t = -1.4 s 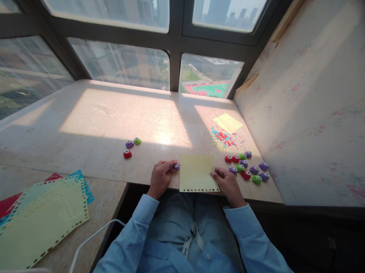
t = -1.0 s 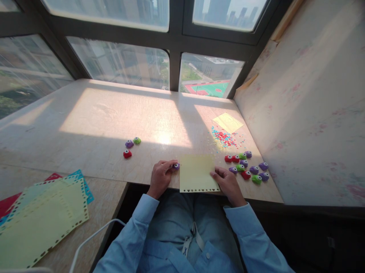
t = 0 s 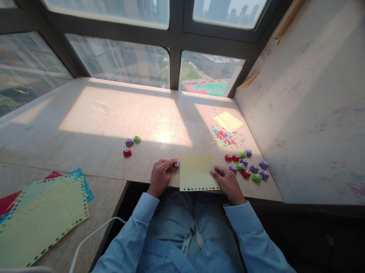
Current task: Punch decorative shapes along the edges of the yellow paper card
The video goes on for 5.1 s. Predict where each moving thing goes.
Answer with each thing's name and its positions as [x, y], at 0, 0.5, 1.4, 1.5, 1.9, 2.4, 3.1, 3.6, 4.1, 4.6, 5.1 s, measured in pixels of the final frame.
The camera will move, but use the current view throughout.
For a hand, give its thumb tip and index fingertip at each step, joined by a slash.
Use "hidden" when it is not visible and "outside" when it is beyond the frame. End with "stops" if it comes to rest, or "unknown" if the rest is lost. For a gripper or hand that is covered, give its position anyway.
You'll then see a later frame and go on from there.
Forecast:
left hand: [172, 167]/[177, 161] [174, 166]/[177, 160] [178, 162]/[178, 160] [178, 163]/[178, 161] [178, 164]/[178, 162] [179, 163]/[178, 161] [180, 165]/[178, 162] [175, 160]/[173, 158] [183, 155]/[171, 165] [184, 158]/[173, 165] [183, 153]/[171, 163]
right hand: [211, 171]/[207, 168] [209, 169]/[206, 166] [195, 170]/[193, 163] [195, 170]/[193, 162] [196, 169]/[194, 162] [197, 169]/[195, 161] [197, 169]/[194, 163] [207, 162]/[204, 158] [210, 161]/[206, 160] [208, 163]/[204, 162] [207, 163]/[204, 162]

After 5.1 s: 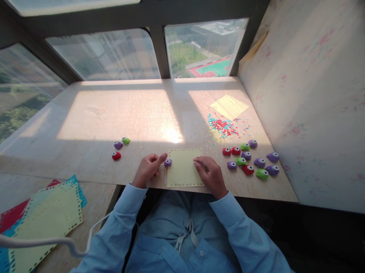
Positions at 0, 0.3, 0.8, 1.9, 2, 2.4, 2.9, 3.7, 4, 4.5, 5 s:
purple craft punch: [168, 162] [168, 163] [169, 163] [169, 162] [169, 163] [167, 165] [158, 163] [197, 176] [204, 175] [212, 164] [207, 161]
left hand: [167, 154]/[158, 165] [173, 155]/[160, 165] [174, 157]/[164, 162] [172, 158]/[162, 159] [172, 157]/[162, 160] [173, 156]/[165, 162] [159, 166]/[157, 161] [197, 180]/[194, 178] [197, 185]/[199, 183] [204, 184]/[197, 158] [202, 182]/[196, 161]
right hand: [197, 162]/[193, 162] [197, 163]/[194, 162] [197, 162]/[193, 162] [197, 164]/[193, 163] [196, 164]/[193, 164] [195, 165]/[192, 165] [195, 165]/[192, 165] [199, 182]/[198, 173] [203, 179]/[205, 170] [214, 166]/[207, 159] [211, 162]/[203, 157]

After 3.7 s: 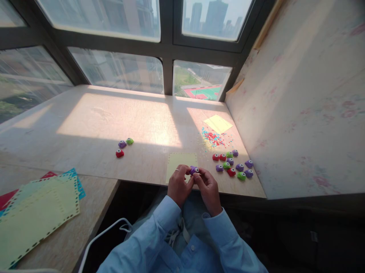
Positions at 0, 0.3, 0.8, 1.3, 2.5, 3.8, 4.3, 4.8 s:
purple craft punch: [194, 171] [199, 172] [204, 165] [201, 162] [200, 162] stops
left hand: [193, 175]/[191, 173] [193, 179]/[195, 177] [197, 181]/[193, 161] [196, 179]/[192, 162] [196, 181]/[193, 164] [194, 177]/[192, 164] stops
right hand: [196, 174]/[194, 170] [198, 174]/[199, 168] [206, 167]/[201, 161] [204, 164]/[198, 159] [205, 163]/[196, 159] [198, 163]/[198, 161] stops

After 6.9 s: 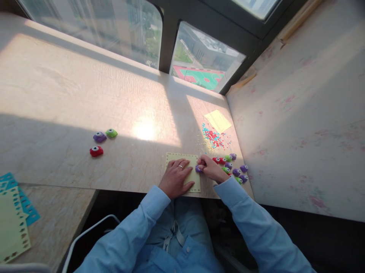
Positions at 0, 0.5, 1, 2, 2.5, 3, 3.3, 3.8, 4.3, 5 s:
purple craft punch: [199, 168] [199, 168] [208, 167] [236, 186] [228, 179] [231, 180] stops
left hand: [194, 183]/[193, 170] [192, 180]/[193, 169] [191, 178]/[193, 169] [191, 176]/[191, 169] [191, 176]/[191, 170] [190, 176]/[191, 170] [189, 176]/[191, 170] [189, 176]/[192, 169] [140, 166]/[139, 161] [166, 168]/[165, 170]
right hand: [199, 168]/[199, 165] [201, 165]/[200, 163] [209, 170]/[205, 163] [239, 188]/[236, 182] [231, 181]/[231, 179] [219, 186]/[216, 186] [214, 183]/[212, 183] [215, 182]/[213, 180] [214, 182]/[212, 179] [204, 171]/[204, 162]

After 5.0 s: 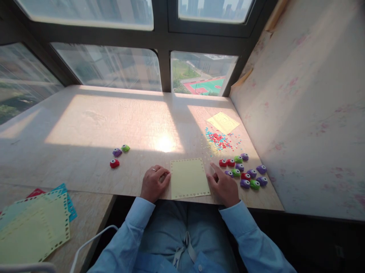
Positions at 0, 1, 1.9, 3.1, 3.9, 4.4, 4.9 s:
left hand: [169, 173]/[169, 175] [168, 173]/[167, 176] [166, 165]/[167, 165] [211, 146]/[211, 144] [207, 140]/[208, 134] [143, 164]/[144, 161] [140, 156]/[141, 157]
right hand: [210, 175]/[210, 165] [207, 167]/[211, 158] [203, 175]/[206, 165] [209, 173]/[207, 166] stops

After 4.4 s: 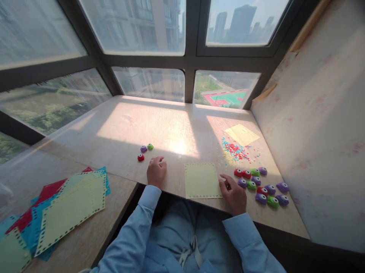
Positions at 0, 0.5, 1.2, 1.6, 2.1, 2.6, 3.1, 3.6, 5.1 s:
red craft punch: [141, 157] [141, 157] [141, 157] [141, 157] [141, 157] [141, 157] [140, 158] [155, 164] [180, 172]
left hand: [163, 161]/[164, 158] [161, 154]/[162, 156] [174, 158]/[172, 162] [190, 169]/[189, 173] [190, 174]/[188, 176] [142, 164]/[141, 163] [144, 162]/[139, 155] [157, 167]/[157, 163] [179, 175]/[182, 169]
right hand: [221, 179]/[220, 176] [220, 179]/[221, 176] [214, 182]/[213, 178] [189, 174]/[187, 173] [192, 175]/[191, 180] [239, 156]/[237, 158] [229, 167]/[231, 172] [218, 188]/[221, 181] [213, 181]/[211, 180]

